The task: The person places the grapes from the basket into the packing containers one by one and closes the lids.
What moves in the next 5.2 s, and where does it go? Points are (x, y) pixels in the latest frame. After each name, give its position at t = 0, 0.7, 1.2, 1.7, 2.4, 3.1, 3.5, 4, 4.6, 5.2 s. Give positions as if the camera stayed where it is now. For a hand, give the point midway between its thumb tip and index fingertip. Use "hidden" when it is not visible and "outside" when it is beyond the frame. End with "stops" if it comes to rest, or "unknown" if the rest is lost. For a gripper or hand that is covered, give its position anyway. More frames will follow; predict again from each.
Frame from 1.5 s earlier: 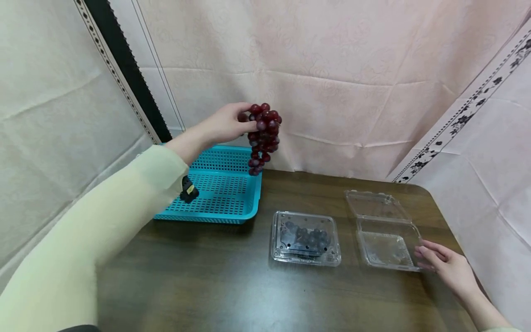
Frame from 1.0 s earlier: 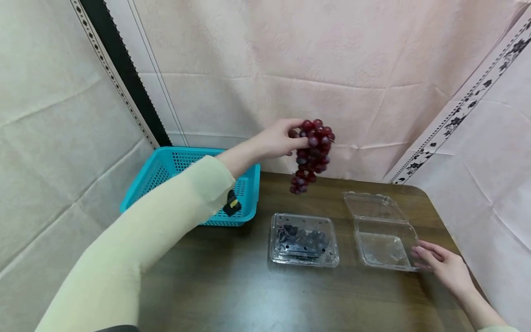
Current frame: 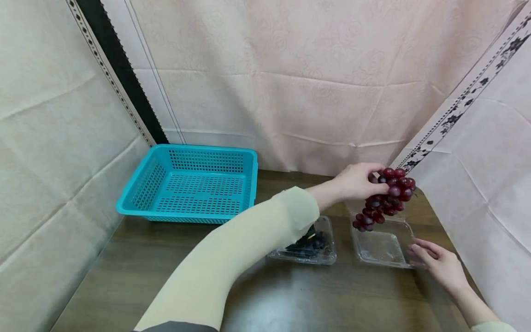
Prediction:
bunch of red grapes: (386, 197) (394, 220) (387, 228) (393, 243) (394, 246) (394, 247) (393, 248) (392, 248) (388, 243) (387, 242)
left hand: (387, 183) (399, 208) (389, 218) (397, 237) (399, 240) (399, 248) (393, 243) (403, 253) (397, 257) (396, 261)

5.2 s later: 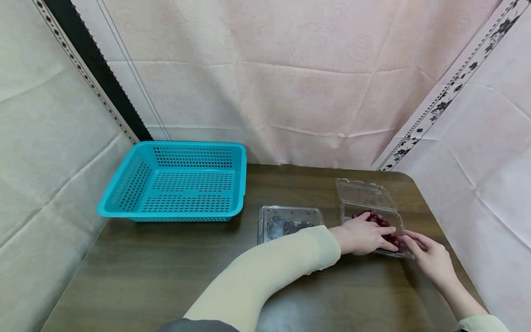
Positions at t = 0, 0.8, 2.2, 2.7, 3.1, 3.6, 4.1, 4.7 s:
left hand: (388, 250) (369, 220) unknown

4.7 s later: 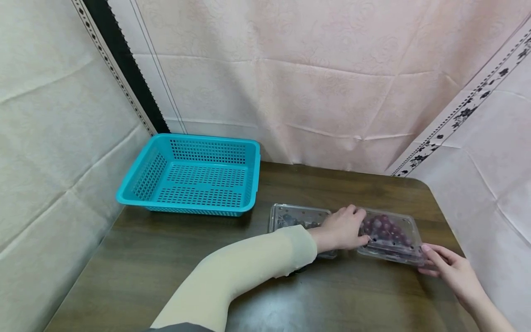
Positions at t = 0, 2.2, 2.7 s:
left hand: (366, 228) (356, 238) (356, 240)
right hand: (418, 248) (424, 258) (424, 262)

